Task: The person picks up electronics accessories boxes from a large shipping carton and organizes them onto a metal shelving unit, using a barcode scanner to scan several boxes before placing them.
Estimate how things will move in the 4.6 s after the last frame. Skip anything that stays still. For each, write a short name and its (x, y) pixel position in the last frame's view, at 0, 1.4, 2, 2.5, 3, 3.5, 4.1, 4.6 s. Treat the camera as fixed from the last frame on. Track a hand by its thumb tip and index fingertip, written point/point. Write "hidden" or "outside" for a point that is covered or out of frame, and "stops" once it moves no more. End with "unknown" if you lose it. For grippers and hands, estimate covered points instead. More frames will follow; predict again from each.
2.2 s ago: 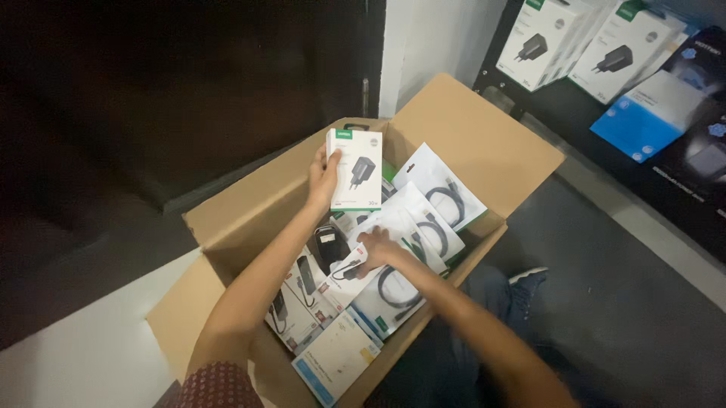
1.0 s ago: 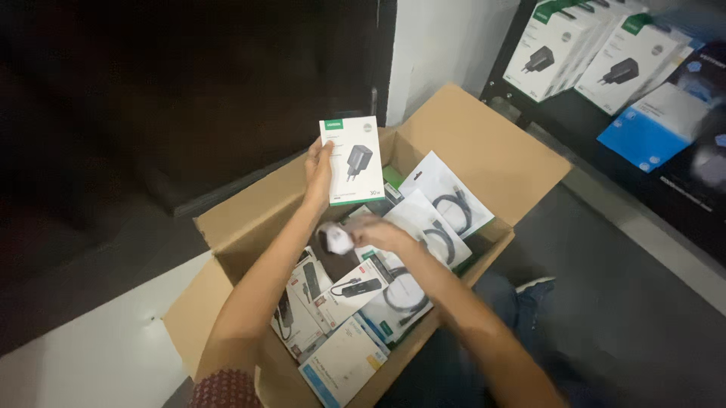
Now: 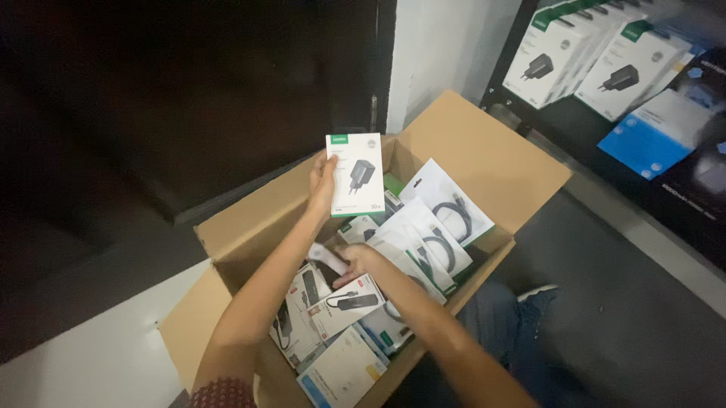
white and green charger box: (356, 175) (391, 161) (390, 163) (393, 146) (435, 153) (580, 99) (625, 77) (631, 69)
white and black barcode scanner: (328, 258) (418, 224) (417, 229) (383, 246) (380, 261) (328, 263) stops
left hand: (337, 153)/(331, 150) (394, 133)/(389, 144) (390, 131)/(389, 144) (382, 117)/(375, 127) (413, 131)/(404, 130) (536, 94)/(528, 81) (576, 93)/(568, 76) (580, 127)/(570, 109)
right hand: (333, 246)/(342, 267) (408, 265)/(419, 255) (410, 269)/(417, 266) (398, 278)/(399, 246) (409, 252)/(419, 228) (549, 158)/(586, 136) (560, 145)/(617, 117) (550, 153)/(594, 118)

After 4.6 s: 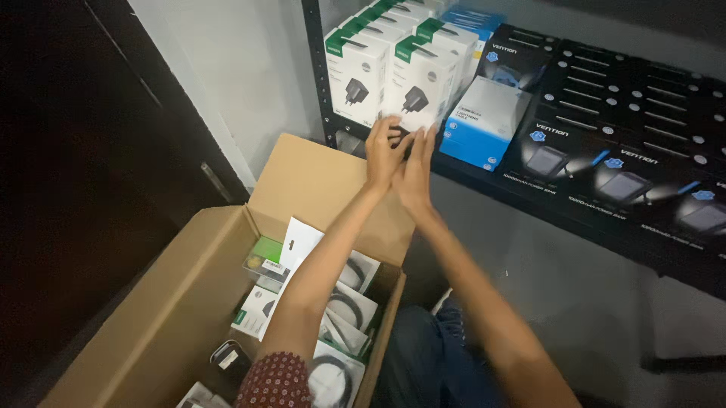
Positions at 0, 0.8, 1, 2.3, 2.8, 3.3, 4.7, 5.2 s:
white and green charger box: (421, 88) (434, 78) (436, 75) (402, 139) stops
white and green charger box: (259, 313) (259, 313) (259, 313) (259, 313) (259, 313) (259, 313) (223, 296) (215, 305)
left hand: (416, 133)/(401, 117) (417, 124)/(420, 110) (417, 125)/(421, 109) (245, 309)/(241, 298) (223, 382)/(201, 382) (256, 323)/(247, 321) (198, 272)/(189, 263) (170, 274)/(177, 267)
right hand: (401, 165)/(423, 122) (415, 125)/(442, 108) (415, 124)/(442, 108) (292, 303)/(283, 279) outside/(240, 396) outside/(248, 367) (261, 306)/(291, 260) outside/(248, 403)

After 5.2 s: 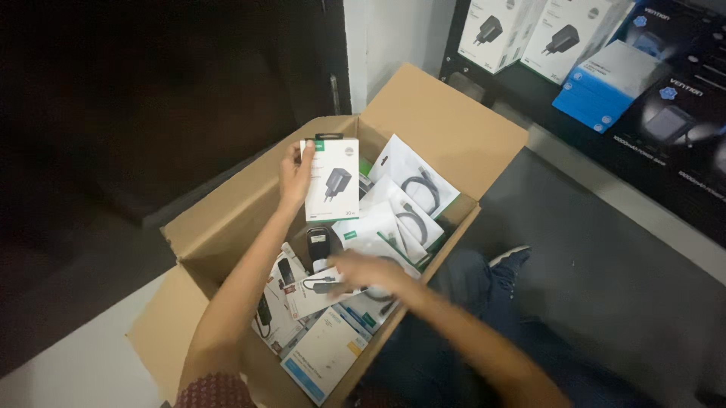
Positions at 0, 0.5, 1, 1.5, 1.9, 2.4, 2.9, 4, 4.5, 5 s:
white and green charger box: (332, 179) (331, 183) (319, 176) (326, 175) (324, 175) (301, 158) (314, 145) (333, 156) (331, 155) (346, 165)
white and black barcode scanner: (321, 247) (321, 247) (315, 240) (335, 242) (330, 244) (362, 242) (377, 203) (379, 206) (399, 207) (409, 199)
left hand: (313, 141)/(312, 144) (316, 145)/(311, 147) (299, 141)/(296, 140) (309, 139)/(304, 140) (306, 141)/(303, 142) (257, 129)/(285, 132) (297, 107)/(316, 129) (346, 111)/(352, 135) (331, 108)/(337, 139) (365, 113)/(365, 141)
right hand: (327, 298)/(328, 268) (334, 313)/(318, 281) (304, 264)/(314, 266) (312, 254)/(324, 254) (316, 236)/(317, 237) (373, 263)/(359, 236) (384, 234)/(391, 232) (383, 241)/(389, 227) (385, 231)/(393, 201) (411, 223)/(417, 192)

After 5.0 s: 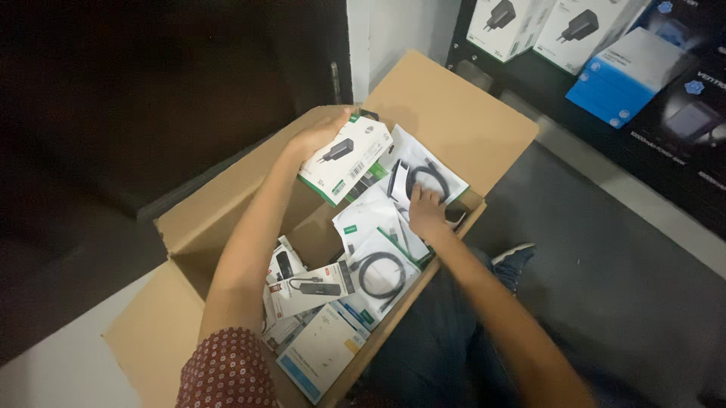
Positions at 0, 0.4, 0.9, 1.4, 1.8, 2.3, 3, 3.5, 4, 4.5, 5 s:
white and green charger box: (346, 158) (357, 158) (451, 103) (547, 48) (564, 38) (560, 45) (564, 41) stops
white and black barcode scanner: (411, 193) (412, 189) (447, 198) stops
left hand: (366, 103)/(366, 132) (374, 107)/(374, 116) (427, 44)/(424, 49) (525, 74)/(509, 56) (529, 71)/(511, 57) (538, 68)/(503, 54) (525, 72)/(506, 42) (531, 77)/(522, 34) (542, 79)/(539, 34) (536, 78)/(524, 25) (531, 71)/(521, 27)
right hand: (413, 217)/(419, 185) (403, 189)/(416, 171) (460, 136)/(494, 109) (556, 84)/(573, 67) (536, 94)/(568, 61) (525, 104)/(560, 76) (523, 101)/(554, 76) (521, 101)/(559, 76) (519, 100)/(557, 79) stops

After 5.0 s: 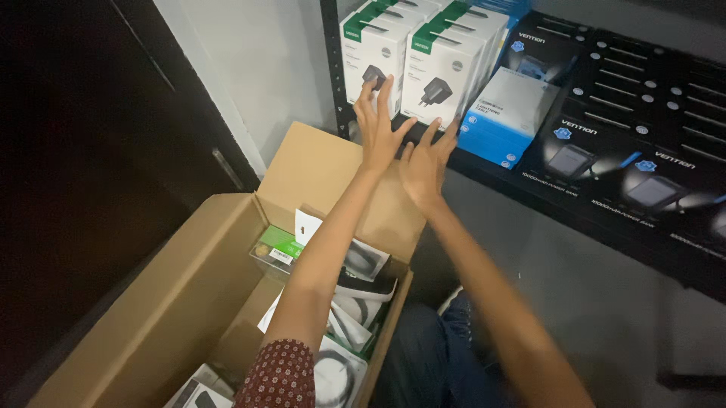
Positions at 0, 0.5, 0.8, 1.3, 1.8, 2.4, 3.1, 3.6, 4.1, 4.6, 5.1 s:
bunch of white cable pouches: (348, 321) (348, 321) (348, 321) (348, 321) (348, 321) (288, 328) (261, 317) (239, 334) (263, 318) (290, 267) (229, 331)
left hand: (415, 115)/(391, 78) (423, 119)/(391, 76) (427, 120)/(392, 79) (339, 166)/(339, 165) (241, 319)/(240, 325) (283, 366)/(284, 348) (268, 298)/(263, 291) (250, 288)/(254, 280) (257, 291)/(269, 285) (288, 334)/(284, 320) (230, 275)/(244, 272)
right hand: (413, 140)/(441, 117) (408, 144)/(439, 122) (410, 146)/(439, 122) (352, 234)/(353, 214) (286, 339)/(284, 324) (297, 347)/(286, 329) (301, 288)/(299, 270) (279, 316)/(300, 274) (298, 288)/(303, 272) (320, 246)/(335, 221) (278, 285)/(276, 263)

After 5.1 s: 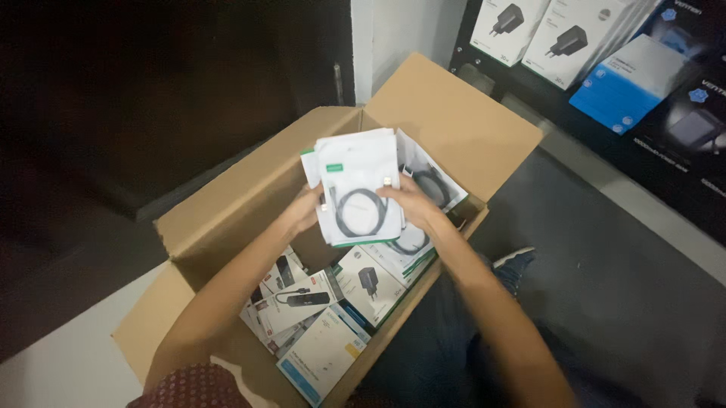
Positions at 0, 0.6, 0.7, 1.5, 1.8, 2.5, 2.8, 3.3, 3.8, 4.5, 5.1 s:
white and black barcode scanner: (424, 203) (424, 203) (424, 203) (424, 203) (424, 203) (424, 203) (424, 203) (424, 203) (415, 199) (405, 194) (414, 196)
bunch of white cable pouches: (358, 187) (387, 187) (392, 190) (367, 185) (361, 173) (326, 212) (336, 205) (341, 212) stops
white and green charger box: hidden hidden hidden (394, 252) (394, 252) (394, 252) (396, 252) (402, 248) (399, 198) (366, 165) (363, 184)
left hand: (332, 174)/(340, 177) (358, 201)/(355, 212) (361, 202)/(356, 211) (300, 167)/(319, 170) (356, 227)/(363, 240) (382, 259)/(363, 233) (382, 257)/(364, 238) (378, 253)/(362, 226) (371, 187)/(342, 134) (340, 169)/(351, 173) (351, 183)/(362, 189)
right hand: (370, 193)/(371, 176) (397, 188)/(400, 172) (394, 190)/(415, 170) (376, 189)/(381, 171) (369, 178)/(380, 163) (343, 213)/(348, 187) (372, 228)/(371, 218) (383, 241)/(369, 219) (382, 210)/(396, 169) (399, 226)/(404, 188) (409, 201)/(425, 189)

